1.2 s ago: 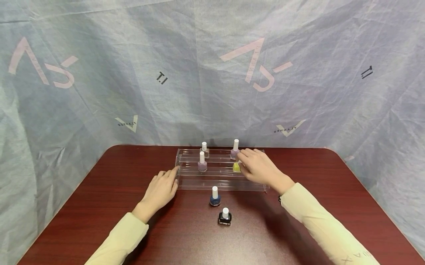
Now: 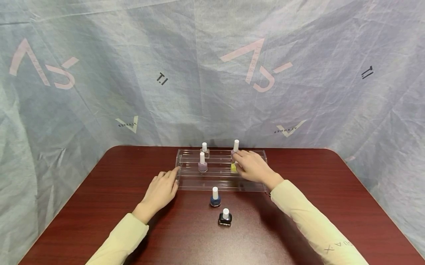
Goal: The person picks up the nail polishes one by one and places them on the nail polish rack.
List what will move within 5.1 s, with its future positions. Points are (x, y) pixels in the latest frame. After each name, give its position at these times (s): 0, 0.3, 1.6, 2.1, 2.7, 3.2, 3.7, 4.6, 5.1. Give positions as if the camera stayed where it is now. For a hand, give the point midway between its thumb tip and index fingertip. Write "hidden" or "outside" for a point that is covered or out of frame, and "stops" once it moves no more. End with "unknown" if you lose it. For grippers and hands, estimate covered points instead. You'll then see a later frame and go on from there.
right hand: (234, 160) (233, 161) (233, 161) (236, 161) (233, 168) (228, 177) (223, 186) (215, 191) (214, 194)

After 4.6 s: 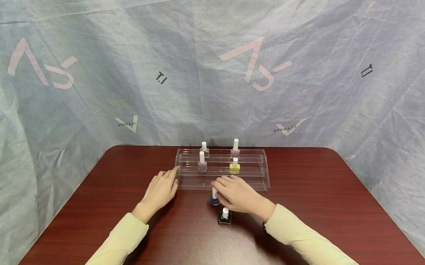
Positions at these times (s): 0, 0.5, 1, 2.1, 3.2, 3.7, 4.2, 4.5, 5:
dark blue nail polish bottle: (214, 199) (214, 199) (215, 199) (211, 191) (204, 177) (203, 176) (201, 179) stops
right hand: (215, 190) (213, 193) (215, 194) (210, 185) (204, 171) (204, 171) (202, 173) (200, 173) (198, 173)

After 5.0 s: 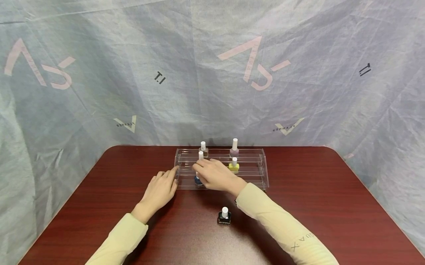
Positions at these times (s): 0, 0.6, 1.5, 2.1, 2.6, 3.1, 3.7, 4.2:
right hand: (197, 172) (196, 171) (207, 172) (213, 184) (217, 195) (221, 205) (223, 212) (224, 214)

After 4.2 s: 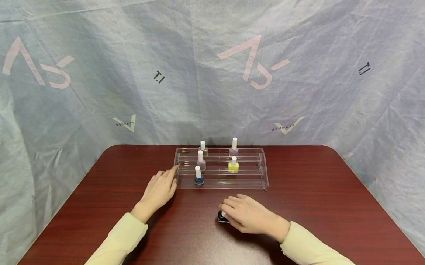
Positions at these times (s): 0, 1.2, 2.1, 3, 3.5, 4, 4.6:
black nail polish bottle: (223, 216) (225, 211) (231, 188) (234, 176) (234, 178) stops
right hand: (224, 213) (226, 208) (234, 186) (237, 173) (236, 175) stops

